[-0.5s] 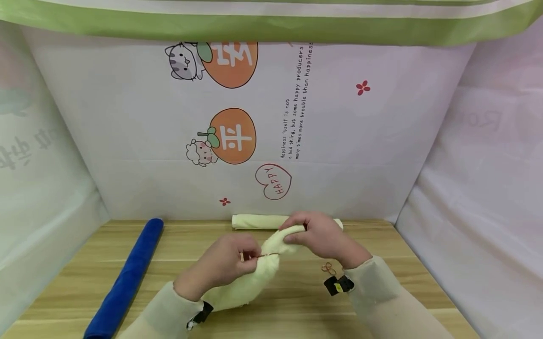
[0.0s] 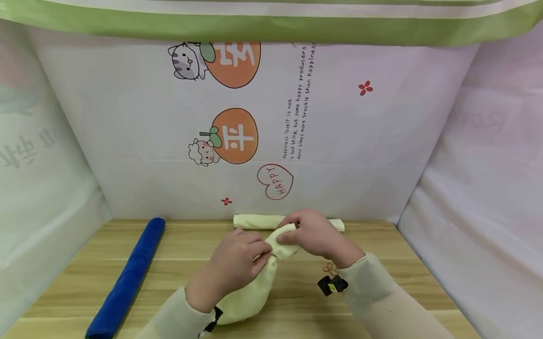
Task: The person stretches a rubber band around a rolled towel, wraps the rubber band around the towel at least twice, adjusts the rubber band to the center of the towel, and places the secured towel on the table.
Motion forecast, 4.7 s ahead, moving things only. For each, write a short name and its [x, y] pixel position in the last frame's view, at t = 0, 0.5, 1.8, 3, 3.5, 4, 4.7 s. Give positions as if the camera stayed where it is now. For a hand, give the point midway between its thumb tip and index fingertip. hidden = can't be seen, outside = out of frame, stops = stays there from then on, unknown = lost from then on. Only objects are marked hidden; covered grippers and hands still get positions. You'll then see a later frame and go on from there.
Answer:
pale yellow rolled towel: [266, 271] [272, 267] [272, 258] [278, 262] [261, 252] [273, 261] [276, 258]
thin brown rubber band: [273, 256] [276, 257] [277, 251] hidden [263, 243] [278, 254] [269, 256]
left hand: [274, 254] [276, 257] [280, 256] [274, 273] [265, 242] [282, 256] [274, 271]
right hand: [282, 237] [284, 237] [299, 230] [307, 229] [303, 235] [304, 229] [305, 228]

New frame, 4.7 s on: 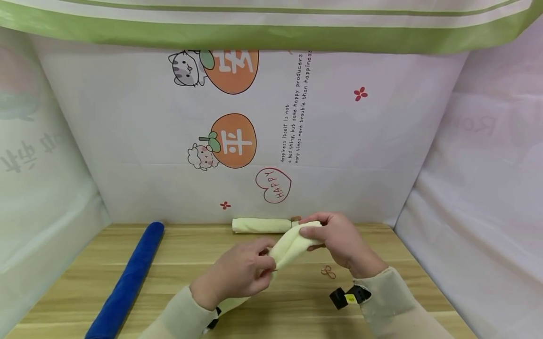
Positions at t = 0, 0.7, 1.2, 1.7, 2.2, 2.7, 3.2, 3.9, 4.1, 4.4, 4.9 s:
pale yellow rolled towel: [275, 260] [261, 261] [264, 262] [272, 258] [277, 259] [276, 261] [278, 253] [271, 261] [271, 265] [275, 260] [269, 273]
thin brown rubber band: [267, 258] [259, 260] [263, 256] [276, 257] [280, 261] [279, 261] [279, 261] [275, 259] [276, 263] [275, 263] [270, 269]
left hand: [272, 272] [262, 263] [268, 256] [285, 259] [286, 265] [277, 275] [283, 262] [281, 260] [282, 266] [277, 268] [275, 275]
right hand: [303, 230] [306, 229] [308, 230] [308, 228] [317, 223] [317, 223] [313, 221] [313, 229] [315, 229] [314, 232] [317, 224]

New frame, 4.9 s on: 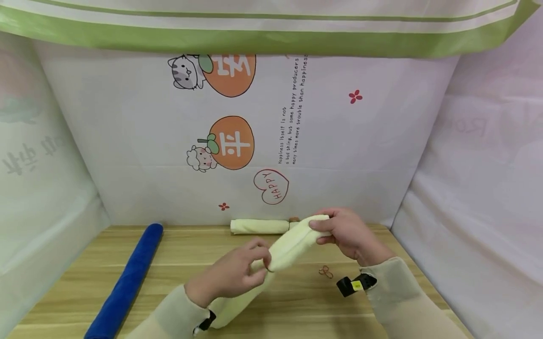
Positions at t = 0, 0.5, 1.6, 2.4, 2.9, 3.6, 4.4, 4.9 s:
pale yellow rolled towel: [266, 271] [261, 262] [284, 234] [288, 241] stops
thin brown rubber band: [267, 267] [261, 260] [290, 233] [294, 241] stops
left hand: [272, 273] [270, 259] [235, 231] [248, 231] [245, 230] [240, 229] unknown
right hand: [313, 224] [312, 226] [344, 226] [342, 236] [339, 236] [358, 227] [344, 249] [338, 255]

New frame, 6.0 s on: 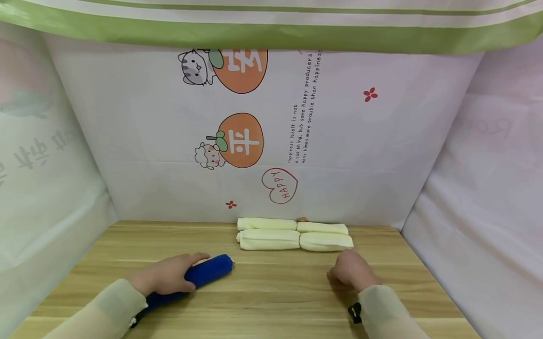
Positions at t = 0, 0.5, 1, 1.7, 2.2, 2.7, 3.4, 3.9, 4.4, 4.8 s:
blue rolled towel: [170, 293] [184, 295] stops
thin brown rubber band: hidden hidden [332, 264] [332, 243] [339, 240] [336, 237] [342, 233] [327, 242] [332, 237] [328, 237]
left hand: [207, 272] [235, 275] stops
right hand: [341, 277] [340, 275] [345, 264] [341, 245] [342, 235] [344, 235] [349, 235] [335, 247] [336, 239] [333, 240]

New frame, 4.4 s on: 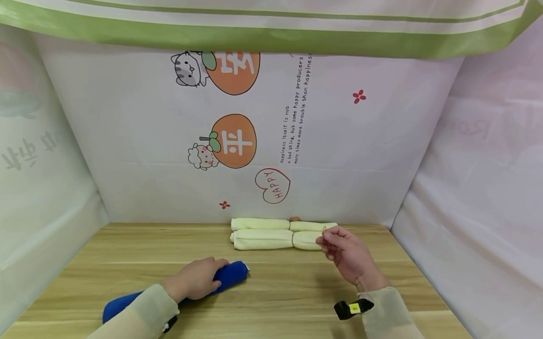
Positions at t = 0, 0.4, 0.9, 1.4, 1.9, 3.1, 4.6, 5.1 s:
blue rolled towel: [178, 296] [178, 295] [179, 295] [179, 296] [184, 295] [240, 275] [244, 283] [256, 275]
thin brown rubber band: [323, 234] [320, 235] [326, 233] [319, 234] [312, 245] hidden [294, 268] [300, 260]
left hand: [230, 275] [230, 275] [230, 274] [230, 275] [237, 274] [284, 264] [272, 252] [273, 243]
right hand: [327, 236] [325, 238] [335, 230] [327, 228] [308, 242] [276, 263] [319, 271] [332, 241]

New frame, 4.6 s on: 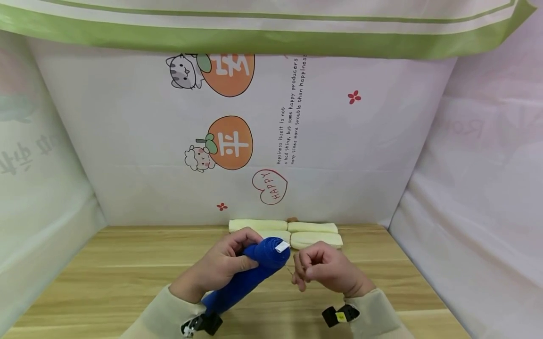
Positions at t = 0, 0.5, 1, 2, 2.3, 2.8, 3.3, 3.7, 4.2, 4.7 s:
blue rolled towel: [239, 284] [251, 276] [244, 266] [227, 256] [236, 261] [250, 264] [243, 275] stops
thin brown rubber band: [290, 268] [295, 261] [286, 245] [274, 258] [277, 258] [279, 252] [281, 246] [279, 243] [282, 244] [281, 252]
left hand: [268, 253] [268, 244] [266, 242] [277, 257] [279, 260] [274, 250] [274, 243] [278, 244] [275, 245] [282, 245]
right hand: [315, 271] [326, 242] [303, 221] [270, 256] [276, 262] [302, 238] [292, 250] [288, 250] [295, 252] [289, 245]

